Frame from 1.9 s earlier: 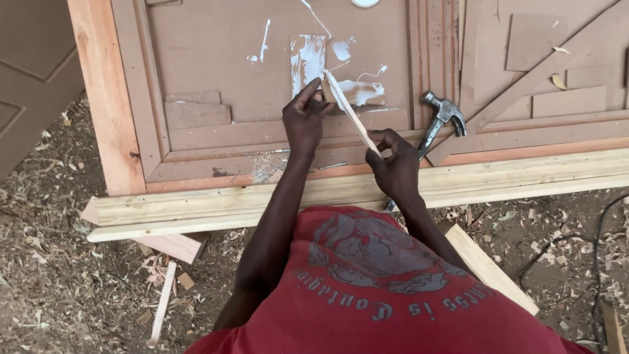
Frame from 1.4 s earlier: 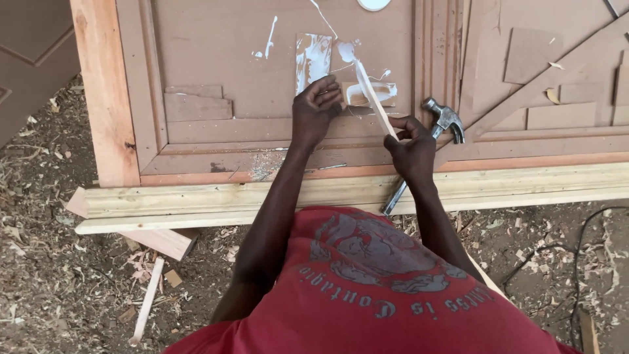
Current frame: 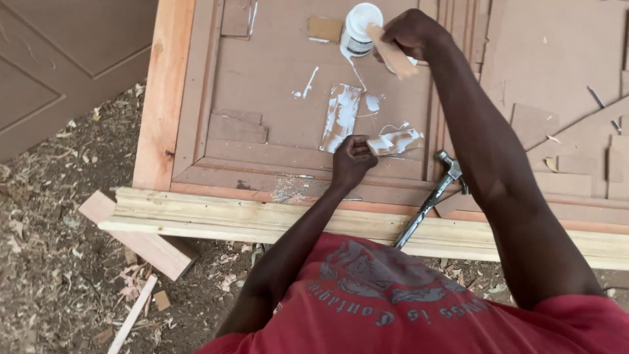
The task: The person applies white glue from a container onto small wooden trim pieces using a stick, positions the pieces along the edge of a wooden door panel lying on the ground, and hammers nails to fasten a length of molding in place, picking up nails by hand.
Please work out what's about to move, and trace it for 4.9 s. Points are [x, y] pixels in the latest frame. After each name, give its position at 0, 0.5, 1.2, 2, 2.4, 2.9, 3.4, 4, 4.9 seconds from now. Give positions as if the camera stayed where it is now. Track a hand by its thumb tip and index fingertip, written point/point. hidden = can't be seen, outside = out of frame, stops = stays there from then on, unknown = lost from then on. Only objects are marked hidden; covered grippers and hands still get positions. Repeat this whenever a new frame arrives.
narrow wooden trim piece: [395, 143] [390, 136] [421, 115] [423, 114] [420, 116] [424, 125] [424, 125] hidden hidden
wide wooden trim piece: [340, 118] [340, 118] [340, 118] [340, 118] [340, 118] [345, 115] [382, 116] [422, 108] [420, 112]
left hand: [377, 159]/[369, 139] [371, 150]/[366, 149] [411, 171]/[410, 169] [325, 150]/[321, 143] [321, 153]/[312, 144] [355, 157]/[321, 149] [386, 158]/[383, 166] [396, 158]/[392, 166] [363, 155]/[365, 155]
right hand: [385, 42]/[380, 38] [444, 143]/[444, 143] [413, 135]/[426, 140] [419, 139]/[418, 137] [420, 145]/[421, 139] [372, 162]/[368, 156] [391, 141]/[390, 141] [411, 131]/[431, 133] [408, 135]/[418, 136]

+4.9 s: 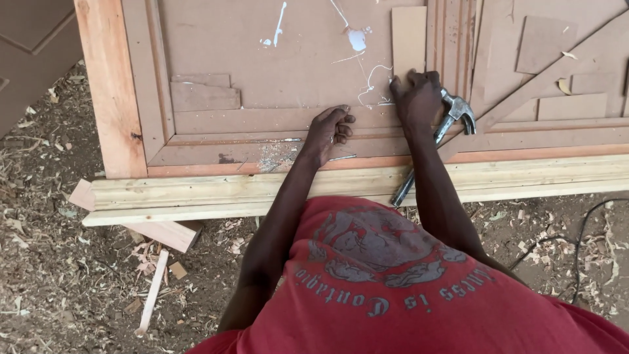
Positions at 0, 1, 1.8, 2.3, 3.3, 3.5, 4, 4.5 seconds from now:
wide wooden trim piece: [409, 47] [408, 54] [410, 72] stops
left hand: [346, 110]/[349, 109] [334, 110]/[337, 107] [289, 88]/[283, 77] [310, 149]/[312, 142] [235, 154]/[238, 143] [250, 158]/[253, 148] [262, 159]/[266, 150] [300, 159]/[296, 147]
right hand: [396, 78]/[409, 77] [393, 80]/[401, 69] [424, 151]/[441, 152] [423, 161]/[438, 150] [407, 140]/[408, 138] [324, 152]/[322, 149] [299, 156]/[294, 152] [308, 149]/[302, 149]

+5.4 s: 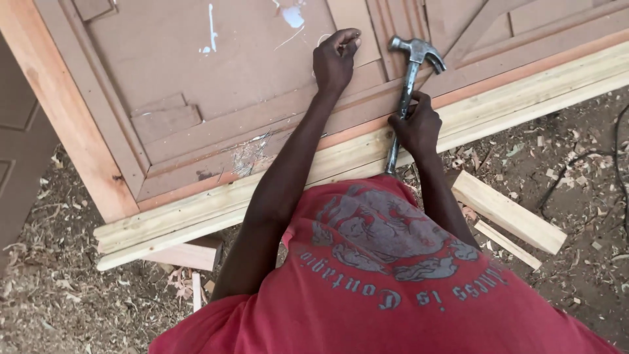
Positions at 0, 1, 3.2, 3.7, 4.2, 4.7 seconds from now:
wide wooden trim piece: [353, 24] [353, 24] [364, 15] [351, 12] stops
metal claw hammer: [406, 96] [423, 85] [378, 105] stops
bunch of small nails: [353, 42] [347, 34] [274, 131] [304, 98] [316, 67] [328, 37]
left hand: [357, 41]/[359, 33] [344, 37]/[349, 30] [281, 129]/[278, 128] [311, 97]/[308, 93] [341, 43]/[342, 36] [336, 37]/[338, 34]
right hand: [394, 118]/[410, 97] [415, 106]/[407, 97] outside [394, 29]/[400, 39] [378, 47]/[377, 55] [381, 52]/[383, 47]

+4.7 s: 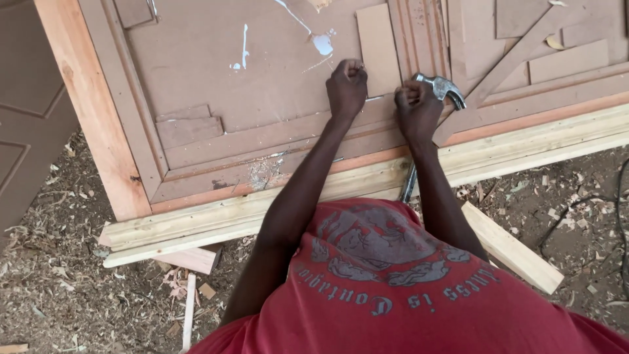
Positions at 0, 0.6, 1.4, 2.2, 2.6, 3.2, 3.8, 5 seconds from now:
wide wooden trim piece: [378, 50] [391, 54] [400, 54] [384, 47] [379, 50] [379, 50] [383, 50] [385, 53]
metal claw hammer: [426, 126] [426, 126] [426, 126] [439, 125] [441, 110] [421, 113] [444, 112] [435, 114]
bunch of small nails: [354, 69] hidden hidden [385, 76] [391, 78] [391, 77] hidden hidden
left hand: [361, 70]/[363, 67] [376, 37]/[383, 32] [398, 21]/[397, 21] [387, 79]/[390, 81] [391, 82]/[392, 85] [392, 81]/[394, 81] [367, 26]/[370, 24] [367, 72]/[364, 58]
right hand: [404, 90]/[406, 85] [494, 196]/[501, 198] [430, 197]/[426, 222] [426, 149]/[427, 150] [431, 136]/[435, 113] [420, 140]/[431, 116] [440, 140]/[457, 116] [431, 134]/[431, 114]

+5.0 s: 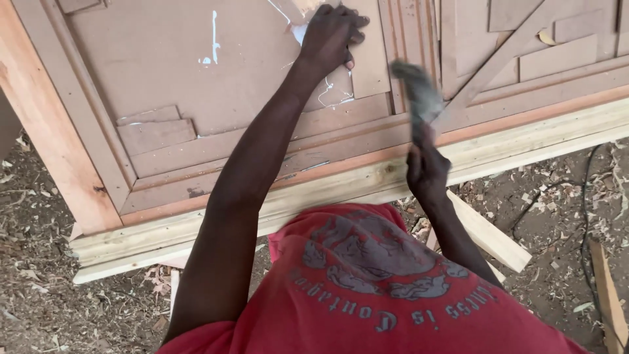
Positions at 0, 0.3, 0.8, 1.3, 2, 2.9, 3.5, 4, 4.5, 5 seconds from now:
wide wooden trim piece: [369, 51] [368, 54] [369, 52] [367, 57] [362, 67] [362, 67] [369, 53] stops
metal claw hammer: [421, 120] [443, 93] [447, 82] [424, 121] [432, 121] [437, 125] [437, 45] [426, 29] [406, 45] [403, 49]
left hand: [349, 68]/[346, 53] [355, 51]/[363, 32] [348, 52]/[365, 22] [364, 48]/[362, 25] [276, 164]/[278, 157] [352, 26]/[354, 23] [370, 22]/[375, 22] [349, 6]/outside [356, 6]/[352, 2] outside
right hand: [416, 147]/[417, 125] [438, 132]/[455, 108] [442, 125]/[456, 98] [421, 149]/[434, 128] [419, 147]/[438, 123] [420, 148]/[445, 126] [429, 88]/[451, 49] [424, 71]/[442, 32] [414, 73]/[418, 39] [406, 74]/[410, 46]

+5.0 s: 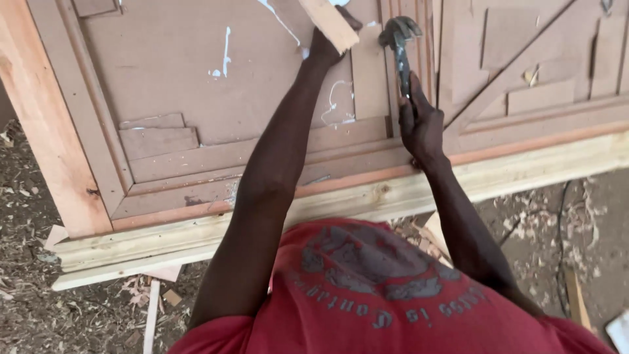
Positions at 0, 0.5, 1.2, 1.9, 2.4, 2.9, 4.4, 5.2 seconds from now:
metal claw hammer: [404, 77] [406, 81] [409, 84] [415, 131] [468, 178] [460, 176] [450, 177] [450, 177]
left hand: [357, 28]/[352, 26] [355, 35]/[349, 34] [353, 32]/[345, 33] [355, 35]/[357, 25] [325, 95]/[330, 65] [310, 163]/[318, 161] [238, 188]/[239, 180] [200, 207]/[203, 201]
right hand: [406, 100]/[411, 75] [406, 107]/[411, 83] [410, 115]/[419, 88] [413, 153]/[420, 132] [452, 184]/[472, 175] [438, 176]/[466, 167] [396, 147]/[395, 141] [262, 194]/[260, 193]

